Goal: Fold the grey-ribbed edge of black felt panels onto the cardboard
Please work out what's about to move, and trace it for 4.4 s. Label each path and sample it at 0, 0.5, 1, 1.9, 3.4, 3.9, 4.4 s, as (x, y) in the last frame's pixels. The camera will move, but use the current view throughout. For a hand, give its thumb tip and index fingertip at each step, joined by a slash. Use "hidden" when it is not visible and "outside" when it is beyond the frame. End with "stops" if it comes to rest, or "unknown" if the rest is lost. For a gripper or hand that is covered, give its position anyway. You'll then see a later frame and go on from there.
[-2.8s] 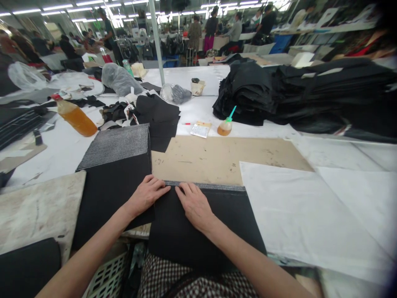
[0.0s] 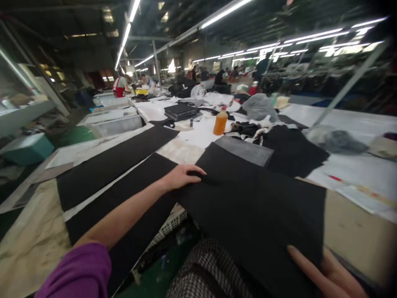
black felt panel: (251, 215) (152, 173) (151, 186) (149, 188) (149, 186) (153, 188) (196, 179)
left hand: (200, 180)/(206, 174) (136, 166)/(134, 153) (139, 171)/(140, 159) (139, 170)/(139, 159) (138, 169)/(140, 161) (141, 170)/(143, 165) (184, 179)/(186, 174)

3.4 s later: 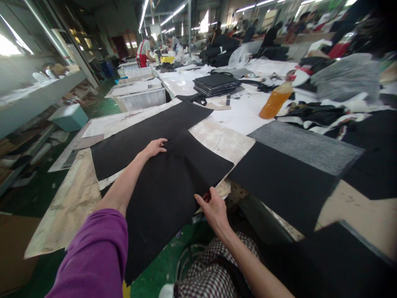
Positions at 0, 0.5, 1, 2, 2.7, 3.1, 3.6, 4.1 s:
black felt panel: (180, 174) (185, 177) (252, 180) stops
black felt panel: (332, 267) (332, 267) (332, 267) outside outside outside outside outside
left hand: (166, 151)/(167, 142) (169, 152)/(172, 148) (226, 173)/(227, 167) outside outside outside outside outside
right hand: (197, 195)/(206, 200) (203, 194)/(214, 191) outside outside outside unknown

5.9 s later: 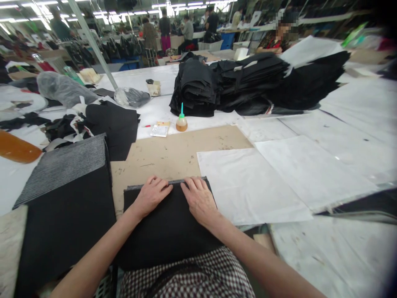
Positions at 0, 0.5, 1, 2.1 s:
left hand: (166, 190)/(172, 187) (144, 192)/(152, 189) (141, 192)/(149, 189) (118, 194)/(127, 192)
right hand: (188, 193)/(180, 185) (178, 196)/(165, 186) (157, 196)/(150, 188) (142, 198)/(131, 190)

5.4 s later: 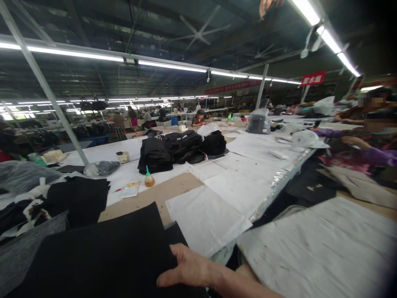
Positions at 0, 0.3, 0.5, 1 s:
black felt panel: (102, 261) outside hidden hidden
right hand: (159, 292)/(150, 273) outside unknown

